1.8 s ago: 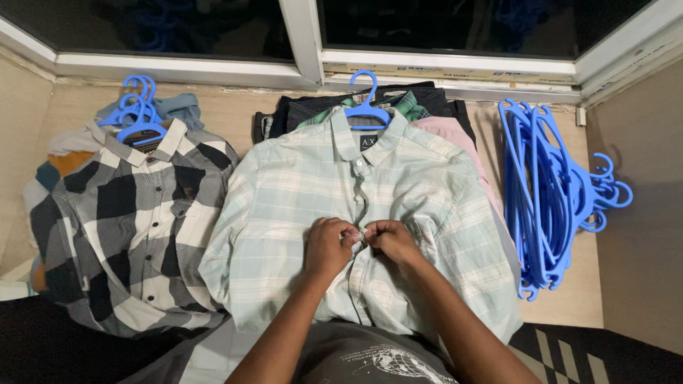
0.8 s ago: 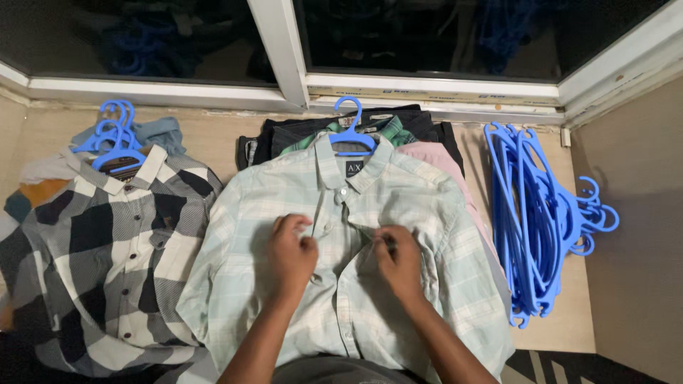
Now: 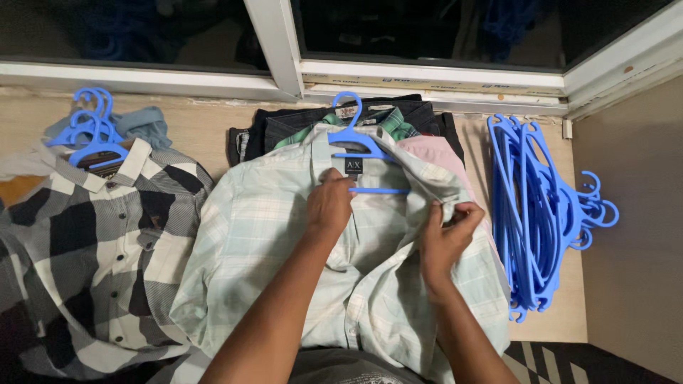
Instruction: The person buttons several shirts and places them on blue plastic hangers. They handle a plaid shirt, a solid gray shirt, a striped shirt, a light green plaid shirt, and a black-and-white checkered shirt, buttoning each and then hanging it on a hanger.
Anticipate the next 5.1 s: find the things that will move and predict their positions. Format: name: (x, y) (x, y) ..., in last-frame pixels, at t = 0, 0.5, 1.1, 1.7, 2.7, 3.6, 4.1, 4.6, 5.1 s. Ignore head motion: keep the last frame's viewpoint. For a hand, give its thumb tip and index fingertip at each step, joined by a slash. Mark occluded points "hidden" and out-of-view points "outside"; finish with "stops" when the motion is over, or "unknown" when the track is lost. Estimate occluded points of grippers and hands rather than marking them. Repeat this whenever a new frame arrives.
blue plastic hanger: (350, 144) (350, 162) (415, 164) (547, 204) (565, 207) (555, 210) (552, 215) (579, 217) hidden
stack of blue plastic hangers: (537, 213) (537, 213) (537, 213) (537, 213) (537, 213) (541, 218) (530, 220) (541, 218) (522, 196)
left hand: (354, 192)/(354, 188) (324, 197)/(333, 192) (365, 194)/(382, 182) (464, 208)/(469, 211) (497, 244)/(522, 232) (489, 246)/(504, 233) (486, 241)/(500, 230) (487, 243)/(501, 232) (423, 210)/(426, 194)
right hand: (437, 202)/(457, 204) (455, 205)/(479, 195) (410, 220)/(404, 217) (626, 265)/(629, 249) (522, 241)/(534, 241) (504, 233)/(524, 237) (503, 226)/(523, 237) (524, 222)/(551, 225) (478, 222)/(491, 208)

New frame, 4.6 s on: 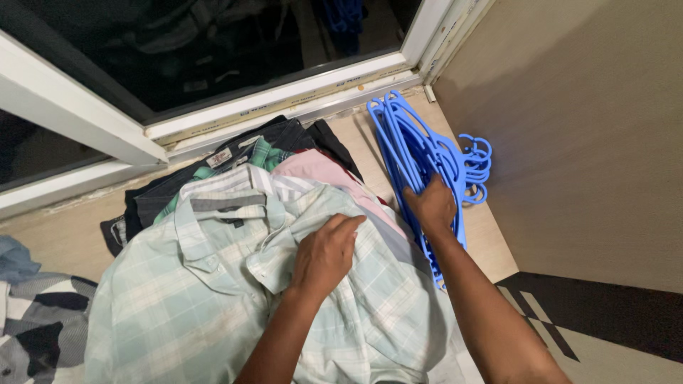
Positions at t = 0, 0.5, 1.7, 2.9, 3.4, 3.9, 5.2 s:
stack of blue plastic hangers: (431, 177) (409, 166) stops
black-and-white checkered shirt: (43, 329) (43, 329) (43, 329) (43, 329) outside outside hidden
left hand: (353, 235)/(361, 220) (278, 239)/(274, 223) outside/(68, 375) outside outside outside unknown
right hand: (406, 191)/(431, 181) (339, 221)/(343, 204) (149, 368)/(152, 339) outside (34, 352)/(17, 308) outside unknown

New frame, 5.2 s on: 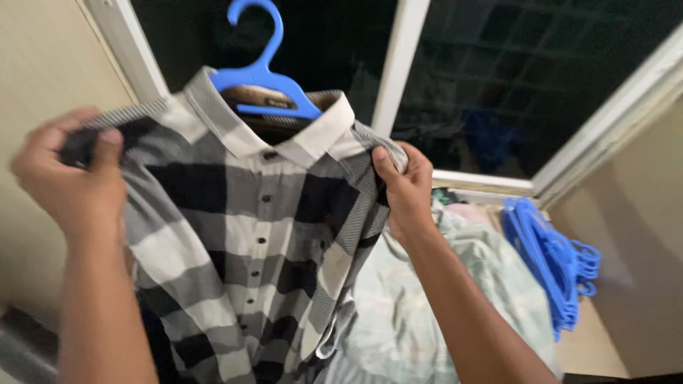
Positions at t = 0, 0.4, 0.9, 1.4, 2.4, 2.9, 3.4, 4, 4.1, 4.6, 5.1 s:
black-and-white checkered shirt: (256, 245) (313, 210) (412, 72) (469, 172) (472, 217) (472, 217) (472, 217) (453, 218) (454, 215) (459, 209) (457, 218)
blue plastic hanger: (259, 82) (342, 5) outside (475, 68) (460, 173) stops
left hand: (121, 137)/(100, 114) (148, 50)/(120, 31) outside (356, 124)/(337, 120) (445, 221)/(440, 219) (457, 222)/(455, 221) (445, 229)/(443, 229) (449, 226)/(447, 228) (448, 226)/(446, 228) (451, 225)/(451, 217) (452, 234)/(451, 230)
right hand: (377, 150)/(377, 149) (497, 89)/(489, 87) outside (626, 110)/(631, 116) (473, 245)/(473, 238) (470, 250)/(468, 250) (460, 242)/(460, 241) (453, 228)/(458, 234) (455, 227)/(459, 231) (458, 231)/(461, 231) (458, 233)/(459, 240)

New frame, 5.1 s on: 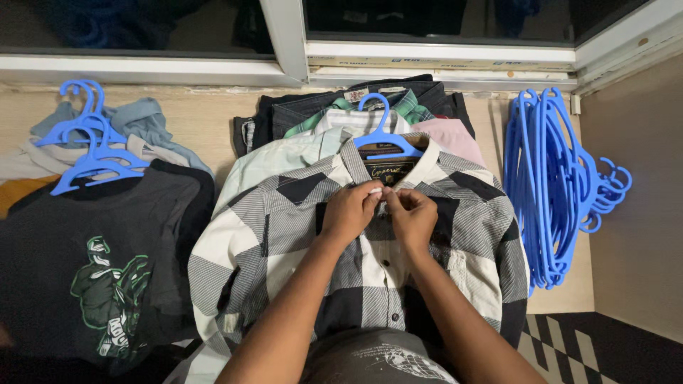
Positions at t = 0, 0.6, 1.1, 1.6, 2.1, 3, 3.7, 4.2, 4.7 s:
black-and-white checkered shirt: (368, 245) (368, 238) (368, 235) (366, 245) (363, 247) (360, 258) (371, 246) (365, 235) (362, 232)
left hand: (379, 193)/(379, 184) (383, 190)/(375, 184) (385, 190)/(379, 184) (382, 193)/(382, 193) (383, 196)/(380, 197) (341, 171)/(351, 177) (356, 199)/(354, 192) (359, 206)/(361, 202) (382, 200)/(373, 199)
right hand: (388, 189)/(391, 196) (389, 191)/(387, 197) (392, 192)/(394, 197) (389, 202)/(383, 206) (387, 205)/(382, 210) (433, 199)/(420, 203) (376, 215)/(393, 210) (385, 196)/(388, 190) (387, 204)/(386, 200)

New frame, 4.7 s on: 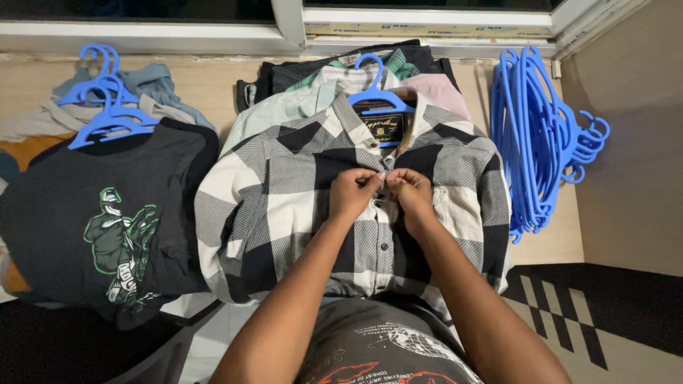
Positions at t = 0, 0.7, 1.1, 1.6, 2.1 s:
left hand: (383, 175)/(375, 176) (379, 180)/(374, 182) (377, 184)/(373, 183) (354, 182)/(358, 181) (360, 189)/(363, 193)
right hand: (389, 180)/(388, 177) (390, 183)/(387, 187) (389, 184)/(387, 192) (403, 191)/(406, 186) (376, 215)/(385, 209)

